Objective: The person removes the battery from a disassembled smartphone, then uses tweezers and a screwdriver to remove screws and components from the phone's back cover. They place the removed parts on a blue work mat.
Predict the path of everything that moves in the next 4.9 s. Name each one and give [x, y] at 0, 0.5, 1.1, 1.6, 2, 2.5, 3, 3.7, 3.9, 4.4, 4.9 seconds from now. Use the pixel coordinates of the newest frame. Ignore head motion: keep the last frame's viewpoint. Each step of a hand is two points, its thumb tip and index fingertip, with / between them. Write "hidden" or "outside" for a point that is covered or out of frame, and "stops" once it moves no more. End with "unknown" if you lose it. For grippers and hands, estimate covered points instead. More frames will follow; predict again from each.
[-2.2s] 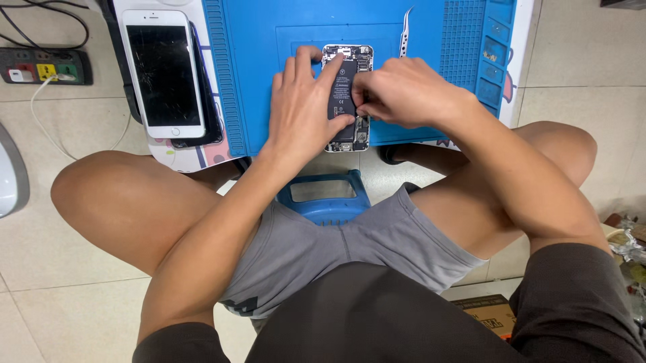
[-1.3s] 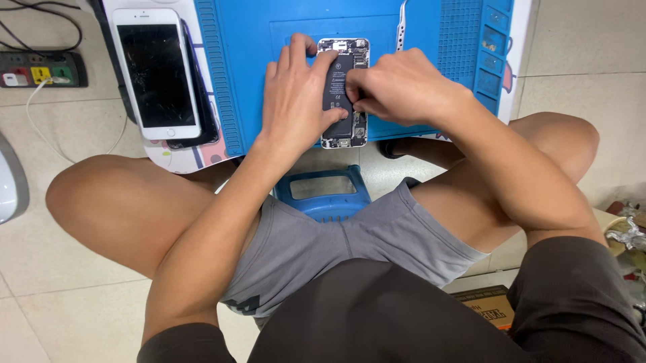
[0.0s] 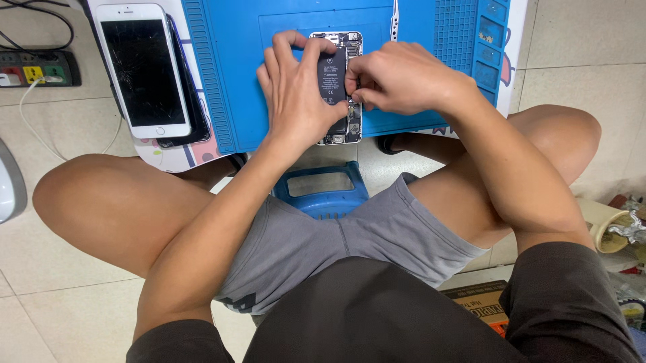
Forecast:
left hand: [349, 103]/[330, 54] [351, 103]/[329, 54] [339, 113]/[326, 41] [338, 97]/[317, 24] [337, 99]/[324, 40] [336, 98]/[323, 41] [336, 103]/[325, 41] [339, 83]/[334, 60] [337, 76]/[334, 63] [336, 77]/[332, 68] [334, 78]/[338, 67]
right hand: [367, 92]/[358, 97] [357, 101]/[360, 94] [356, 96]/[351, 90] [351, 100]/[353, 92] [350, 99]/[353, 92] [351, 101]/[350, 95] [351, 100]/[349, 96] [352, 104]/[348, 92] [353, 105]/[349, 89] [352, 103]/[353, 86] [347, 101]/[352, 84]

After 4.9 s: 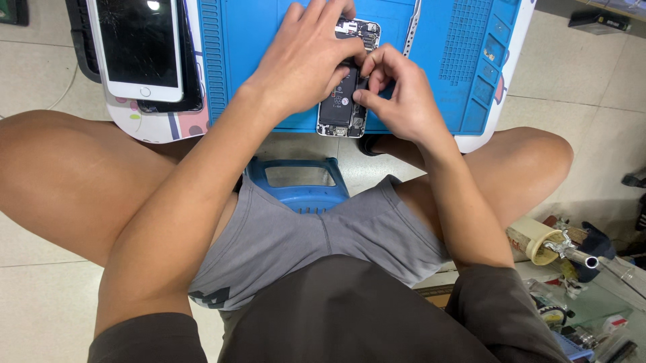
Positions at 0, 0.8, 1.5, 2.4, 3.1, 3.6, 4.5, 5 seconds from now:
opened phone body with black battery: [348, 79] [347, 80] [339, 84] [339, 79] [323, 43] [287, 27] [265, 25] [265, 25]
left hand: [347, 69]/[354, 58] [348, 84]/[361, 20] [349, 36]/outside [328, 31]/outside outside outside outside outside
right hand: [357, 94]/[367, 78] [357, 144]/[377, 97] [368, 100]/[365, 51] [363, 89]/[349, 92] [331, 100]/[361, 38] [262, 75]/[322, 32] outside outside

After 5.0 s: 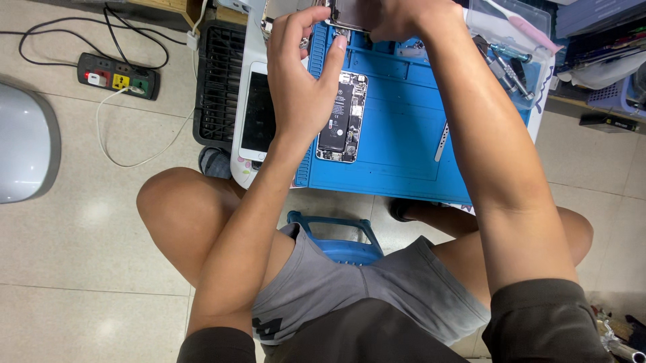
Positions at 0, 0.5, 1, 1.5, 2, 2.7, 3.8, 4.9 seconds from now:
detached phone screen with metal backing: [358, 12] [403, 66] [459, 134] [454, 131] [449, 134] [445, 134] [446, 140] [444, 140]
left hand: [339, 41]/[329, 14] [369, 63]/[348, 33] [415, 117]/[422, 104] [397, 113]/[412, 108] [394, 119]/[413, 109] [399, 118]/[417, 109] [403, 128]/[422, 122] [415, 137]/[423, 119]

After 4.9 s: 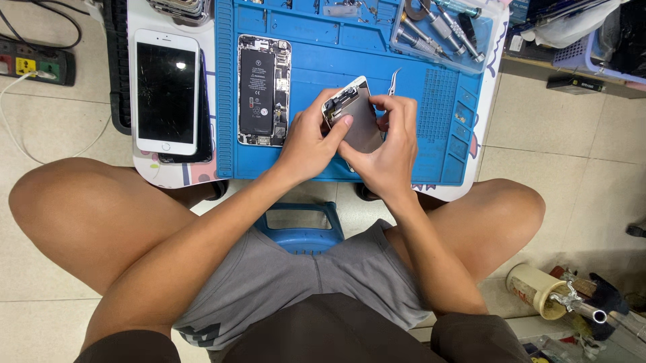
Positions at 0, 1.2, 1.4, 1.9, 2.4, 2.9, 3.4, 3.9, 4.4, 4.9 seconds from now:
detached phone screen with metal backing: [356, 122] [356, 102] [366, 104] [353, 134] [358, 138] [350, 135] [352, 140] [349, 138] stops
left hand: [344, 117]/[351, 95] [336, 84]/[342, 79] [338, 105]/[338, 83] [356, 132]/[359, 131] [359, 137]/[362, 136] [346, 135]/[344, 127] [355, 150]/[351, 135] [349, 141]/[348, 133] [347, 141]/[345, 135] [349, 145]/[344, 139]
right hand: [341, 133]/[372, 98] [382, 120]/[383, 106] [391, 117]/[391, 116] [372, 132]/[373, 133] [374, 135]/[374, 135] [406, 138]/[380, 131] [407, 146]/[386, 143] [407, 143]/[380, 140] [401, 145]/[380, 138] [393, 146]/[380, 145]

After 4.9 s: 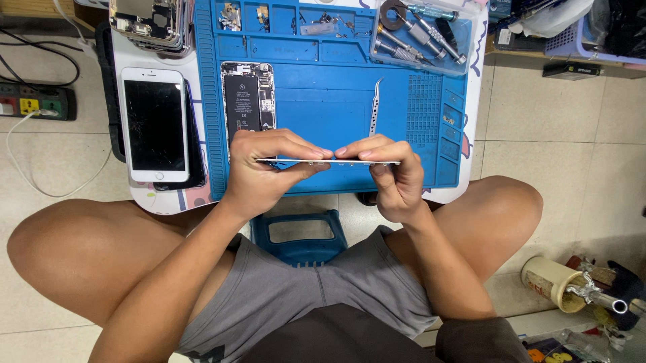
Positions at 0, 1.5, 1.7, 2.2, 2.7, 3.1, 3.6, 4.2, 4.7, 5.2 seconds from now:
detached phone screen with metal backing: [327, 161] [337, 133] [342, 132] [342, 132] [341, 135] [338, 131] [342, 135] stops
curved metal tweezers: [374, 110] [374, 110] [374, 110] [374, 110] [391, 102] [414, 115] [421, 124] [496, 122] stops
left hand: [330, 164]/[324, 160] [327, 134]/[336, 130] [340, 143]/[347, 132] [346, 134]/[351, 133] [346, 138]/[351, 137] [345, 136]/[350, 134] [344, 136]/[350, 134] [345, 135]/[351, 132] stops
right hand: [374, 162]/[362, 162] [364, 133]/[358, 132] [364, 133]/[358, 131] [390, 121]/[383, 109] [383, 100]/[393, 102] [412, 118]/[413, 110] [410, 112]/[408, 111] [486, 110]/[481, 111] [480, 107]/[477, 109] [481, 106]/[478, 107]

